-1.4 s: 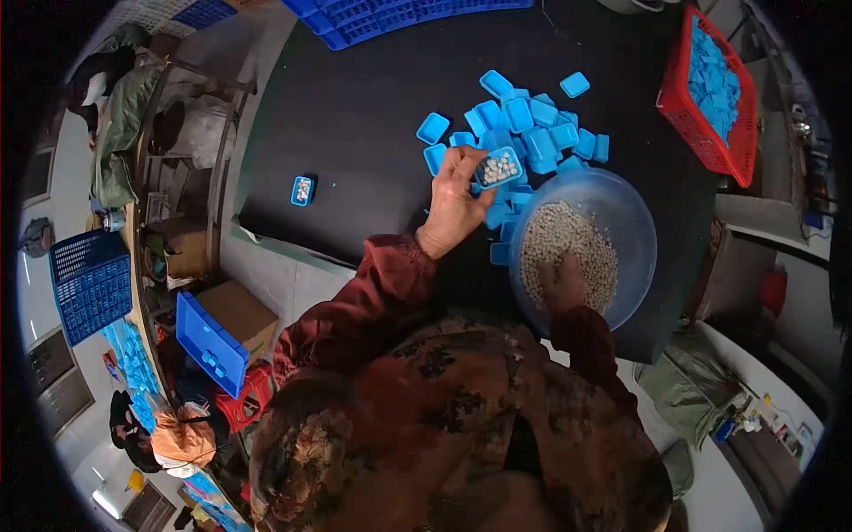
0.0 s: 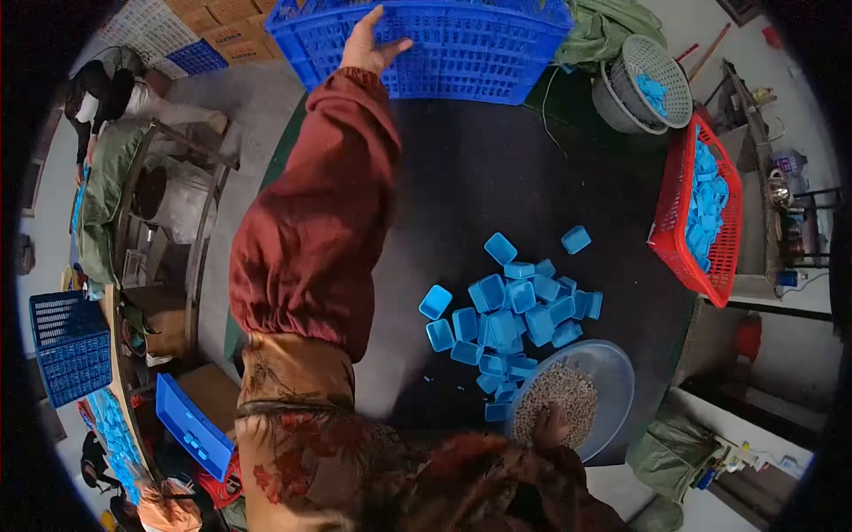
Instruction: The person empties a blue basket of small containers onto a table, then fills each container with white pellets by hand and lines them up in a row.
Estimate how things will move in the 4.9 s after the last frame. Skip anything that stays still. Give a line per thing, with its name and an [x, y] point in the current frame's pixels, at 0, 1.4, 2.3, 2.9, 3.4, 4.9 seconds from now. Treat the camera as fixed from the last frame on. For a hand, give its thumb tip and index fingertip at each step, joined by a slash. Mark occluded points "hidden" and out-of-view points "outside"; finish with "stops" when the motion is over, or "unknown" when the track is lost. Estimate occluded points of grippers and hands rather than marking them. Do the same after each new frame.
large blue plastic basket: [423, 51] [435, 78] stops
small blue container: hidden hidden [326, 228] [324, 165] stops
small blue container: [435, 301] [435, 301] [435, 301] [435, 301] [439, 305] [464, 275]
left hand: [375, 13]/[385, 13] [273, 170]/[261, 166] [329, 244]/[316, 229] [400, 232]/[387, 207] [438, 301]/[442, 296] [458, 287]/[455, 264]
right hand: [541, 412]/[549, 404] [556, 409]/[560, 405] [547, 410]/[557, 399] [548, 411]/[556, 403] [548, 407]/[552, 402] [537, 404]/[557, 388]

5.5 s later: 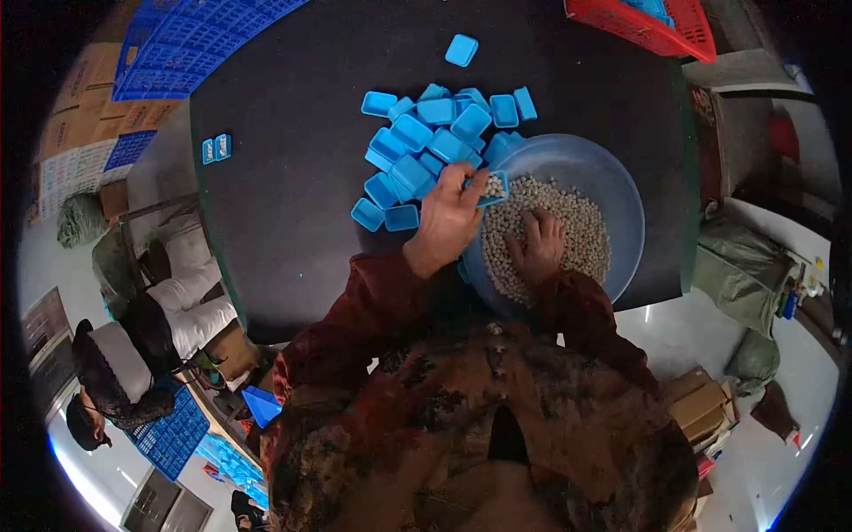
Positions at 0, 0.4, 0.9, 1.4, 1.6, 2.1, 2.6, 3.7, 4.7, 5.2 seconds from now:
small blue container: [490, 188] [505, 199] [508, 202] [397, 139] [331, 132] [237, 140] stops
small blue container: [367, 214] [367, 214] [367, 214] [367, 214] [367, 214] [367, 214] [367, 216] [542, 261] [419, 193] [270, 138]
left hand: [477, 209]/[491, 175] [492, 217]/[508, 186] [492, 223]/[504, 188] [404, 159]/[384, 127] [340, 143]/[319, 127] [246, 147]/[225, 149] [374, 231]/[355, 199] [535, 278]/[541, 248] [429, 208]/[408, 179] [282, 142]/[262, 145]
right hand: [510, 235]/[527, 213] [513, 235]/[530, 213] [513, 234]/[527, 214] [511, 234]/[520, 214] [516, 230]/[521, 219] [526, 220]/[528, 212] [553, 211]/[542, 218] [608, 231]/[584, 250] [571, 219]/[562, 231] [547, 224]/[539, 231]

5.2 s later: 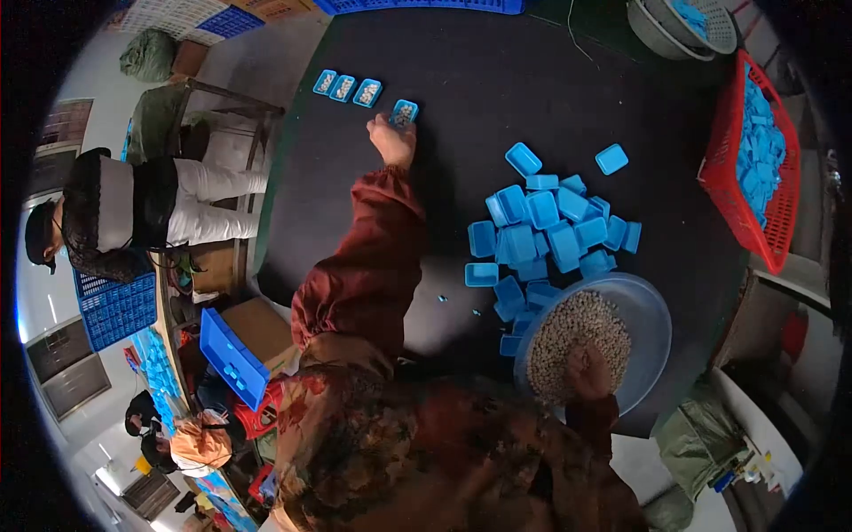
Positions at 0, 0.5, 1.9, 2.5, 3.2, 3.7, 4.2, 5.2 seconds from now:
small blue container: [403, 114] [389, 95] stops
small blue container: [482, 238] [482, 238] [604, 371] [611, 363] [587, 348] [580, 346] [597, 349] [404, 97]
small blue container: hidden hidden hidden hidden [576, 308] [580, 328] [596, 342] [596, 342]
left hand: [410, 125]/[390, 115] [453, 181]/[444, 164] [594, 386]/[622, 360] [604, 389]/[632, 360] [592, 366]/[609, 341] [596, 336]/[593, 329] [590, 368]/[603, 333] [406, 100]/[387, 94]
right hand: [593, 340]/[584, 343] [593, 345]/[586, 353] [667, 378]/[650, 379] [629, 365]/[618, 344] [598, 353]/[600, 328] [581, 363]/[612, 337] [579, 361]/[619, 347] [550, 357]/[562, 346]

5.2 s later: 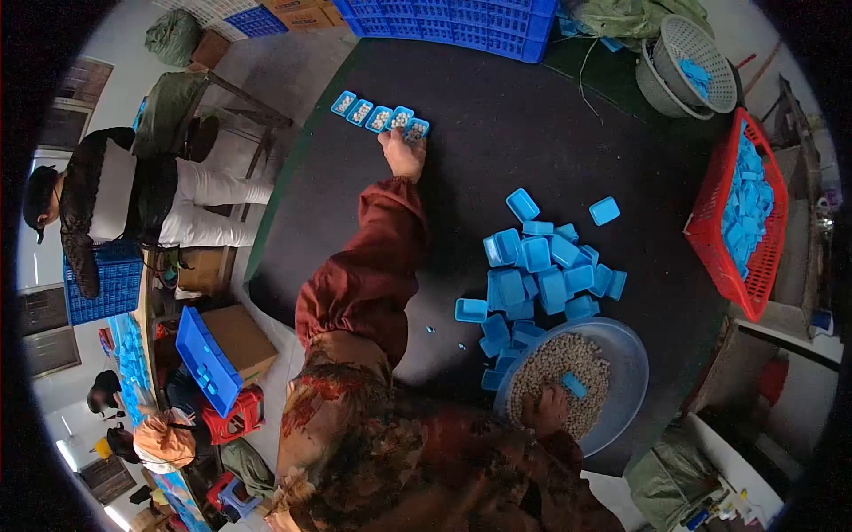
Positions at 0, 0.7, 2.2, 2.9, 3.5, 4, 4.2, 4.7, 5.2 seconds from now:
small blue container: [574, 384] [574, 384] [576, 400] [576, 406] [574, 401] [510, 281] [446, 199] [432, 133] [432, 133]
left hand: [418, 134]/[401, 125] [440, 166]/[419, 143] [577, 414]/[584, 413] [574, 430]/[591, 408] [565, 417]/[586, 404] [512, 302]/[509, 280] [455, 212]/[442, 194] [456, 174]/[452, 152] [497, 282]/[505, 241]
right hand: [529, 395]/[542, 385] [532, 399]/[533, 393] [617, 420]/[604, 425] [637, 436]/[617, 446] [631, 426]/[609, 433] [586, 389]/[579, 397] [551, 395]/[566, 388] [523, 407]/[541, 388] [588, 388]/[580, 379]

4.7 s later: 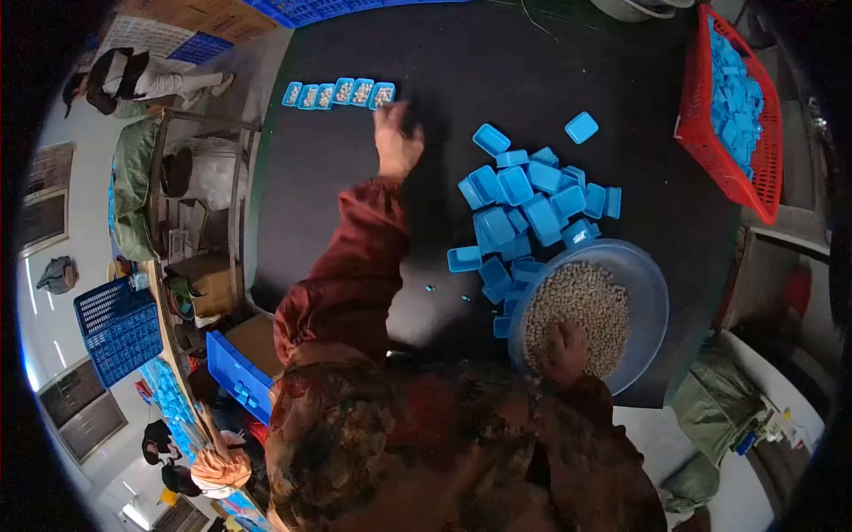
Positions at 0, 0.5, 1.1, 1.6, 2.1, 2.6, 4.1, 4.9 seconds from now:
small blue container: [482, 186] [488, 197] [462, 265] [540, 327] [591, 344] [602, 343] [405, 96] [405, 96]
small blue container: hidden hidden hidden [546, 318] [585, 334] hidden [600, 308] [600, 308]
left hand: [414, 127]/[404, 106] [481, 223]/[478, 180] [477, 273]/[461, 262] [551, 335]/[534, 331] [593, 340]/[576, 349] [590, 343]/[602, 331] [443, 141]/[444, 118] [567, 318]/[582, 296]
right hand: [540, 349]/[555, 325] [605, 318]/[594, 309] [606, 340]/[596, 353] [563, 351]/[551, 363] [600, 341]/[590, 349] [664, 351]/[642, 355] [563, 350]/[587, 328] [653, 338]/[641, 348]

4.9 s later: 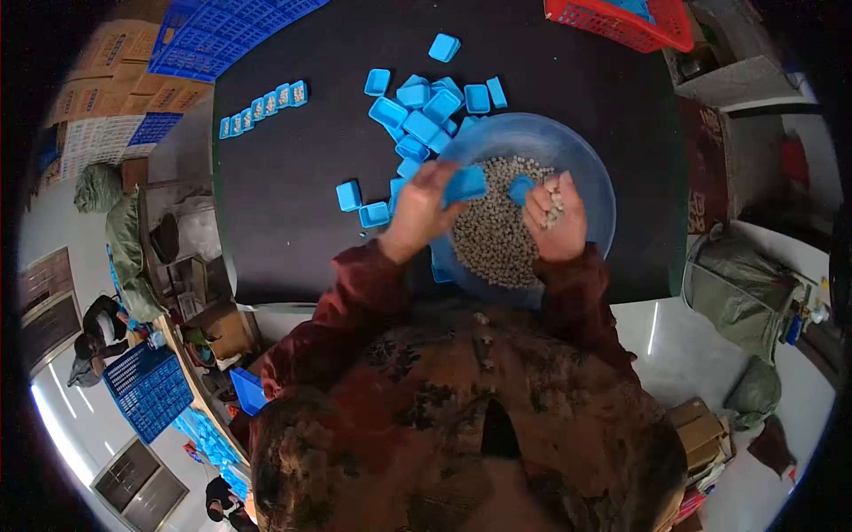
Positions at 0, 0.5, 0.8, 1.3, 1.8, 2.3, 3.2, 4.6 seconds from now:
small blue container: [522, 190] [522, 190] [522, 190] [522, 190] [522, 190] [534, 199] [535, 202] [484, 168]
small blue container: [465, 185] [517, 197] [511, 185] [355, 93] [313, 79] [322, 80] stops
left hand: [457, 194]/[453, 163] [507, 219]/[509, 177] [509, 205]/[509, 164] [367, 108]/[348, 91] [314, 83]/[300, 78] [521, 199]/[529, 185] [525, 187]/[546, 194] [473, 184]/[478, 149]
right hand: [567, 180]/[553, 193] [587, 160]/[573, 173] [569, 149]/[553, 160] [555, 184]/[547, 194] [568, 204]/[566, 215] [602, 191]/[593, 205] [582, 178]/[564, 189] [494, 251]/[514, 224]

